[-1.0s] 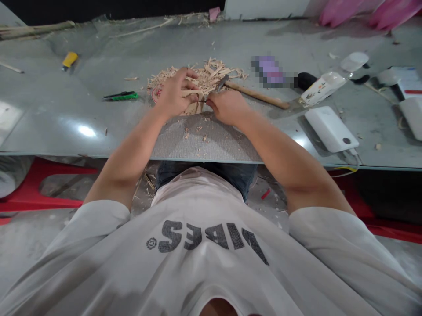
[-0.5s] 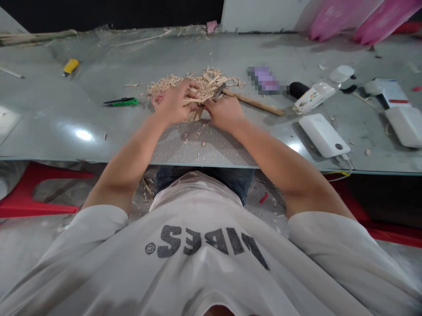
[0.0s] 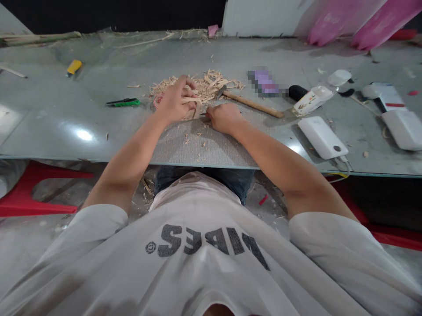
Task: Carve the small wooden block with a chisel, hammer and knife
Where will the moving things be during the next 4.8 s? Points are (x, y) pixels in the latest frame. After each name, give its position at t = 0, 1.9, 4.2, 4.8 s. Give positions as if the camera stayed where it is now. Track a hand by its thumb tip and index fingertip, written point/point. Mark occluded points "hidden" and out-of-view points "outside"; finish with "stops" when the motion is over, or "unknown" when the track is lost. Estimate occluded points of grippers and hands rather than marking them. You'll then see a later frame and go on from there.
left hand: (203, 100)/(196, 91) (205, 100)/(196, 89) (203, 108)/(197, 88) (203, 109)/(197, 90)

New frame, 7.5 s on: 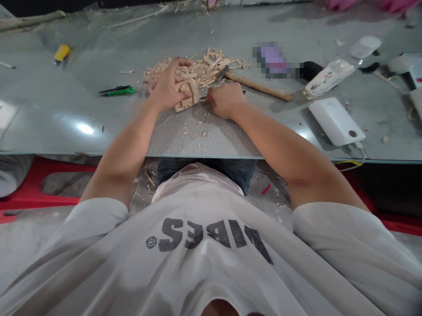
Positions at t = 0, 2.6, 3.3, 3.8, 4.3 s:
small carved wooden block: (187, 95) (196, 83) (202, 89) (196, 94) (194, 95)
black-handled carving knife: (204, 98) (215, 78) (226, 68) (219, 76) (211, 86)
left hand: (196, 97)/(189, 67) (195, 80)/(199, 47) (202, 79)/(196, 61) (205, 89)/(200, 60) (211, 95)/(212, 61)
right hand: (205, 102)/(208, 102) (203, 79)/(201, 84) (211, 68)/(218, 79) (216, 76)/(209, 88) (210, 89)/(208, 93)

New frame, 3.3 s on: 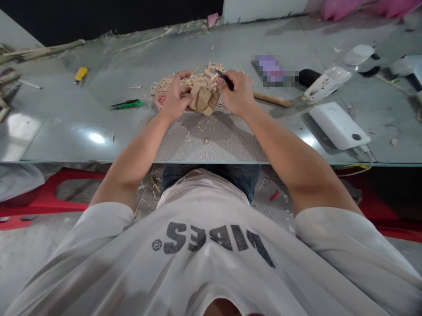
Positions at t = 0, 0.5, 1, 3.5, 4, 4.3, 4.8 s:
small carved wooden block: (204, 99) (198, 104) (197, 106) (196, 104) (197, 103) (199, 105) (199, 106)
black-handled carving knife: (226, 80) (220, 87) (213, 96) (209, 98) (207, 96) (210, 97) (209, 99)
left hand: (204, 91)/(198, 75) (206, 100)/(202, 74) (213, 105)/(213, 74) (205, 108)/(200, 76) (209, 107)/(203, 76) (211, 109)/(210, 77) (215, 107)/(220, 85)
right hand: (212, 81)/(218, 91) (216, 88)/(211, 98) (212, 99)/(210, 103) (200, 110)/(211, 107) (212, 103)/(210, 104) (214, 102)/(210, 101) (211, 106)/(210, 105)

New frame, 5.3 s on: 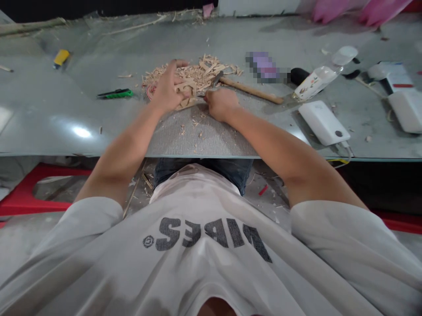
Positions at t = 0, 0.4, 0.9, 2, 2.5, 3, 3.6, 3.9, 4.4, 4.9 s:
small carved wooden block: (187, 97) (191, 97) (192, 98) (186, 93) (188, 92) (184, 82) (203, 144) (191, 99) (181, 133) (207, 123)
black-handled carving knife: (204, 91) (205, 91) (203, 90) (288, 88) (325, 132) (214, 133) (290, 108) (273, 115) (269, 116) (274, 113)
left hand: (202, 97)/(193, 65) (200, 99)/(197, 67) (198, 99)/(199, 70) (198, 86)/(194, 59) (196, 89)/(190, 60) (188, 76)/(179, 50) (205, 148)/(212, 121) (201, 97)/(199, 72) (184, 132)/(186, 106) (213, 119)/(210, 98)

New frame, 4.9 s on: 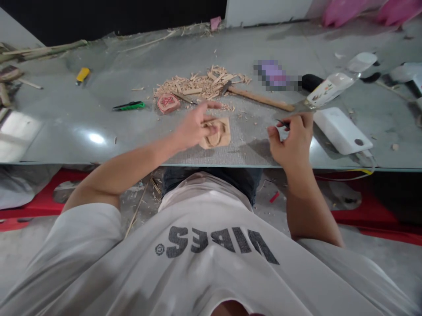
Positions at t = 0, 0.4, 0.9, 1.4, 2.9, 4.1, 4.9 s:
small carved wooden block: (216, 133) (208, 103) (248, 149) (214, 102) (202, 116) (201, 115) hidden
black-handled carving knife: (284, 123) (289, 123) (297, 122) (291, 125) (226, 114) (224, 115) (217, 111)
left hand: (221, 130)/(218, 109) (225, 102)/(215, 86) (255, 149)/(255, 129) (227, 95)/(220, 77) (212, 115)/(212, 93) (211, 121)/(214, 93) unknown
right hand: (266, 131)/(271, 126) (269, 128)/(274, 123) (278, 123)/(281, 119) (274, 126)/(282, 123) (225, 116)/(226, 121) (219, 117)/(221, 121) (216, 112)/(217, 113)

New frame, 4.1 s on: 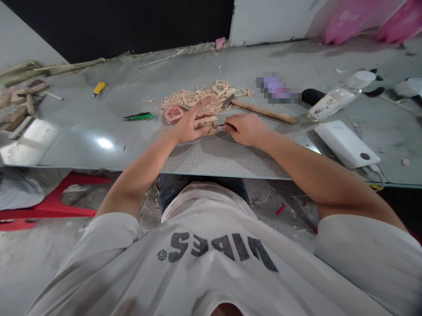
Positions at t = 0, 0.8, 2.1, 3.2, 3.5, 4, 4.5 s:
black-handled carving knife: (227, 126) (220, 121) stops
right hand: (222, 127)/(225, 131) (220, 122)/(220, 123) (219, 125)/(219, 125) (218, 120)/(220, 125) (217, 120)/(220, 126) stops

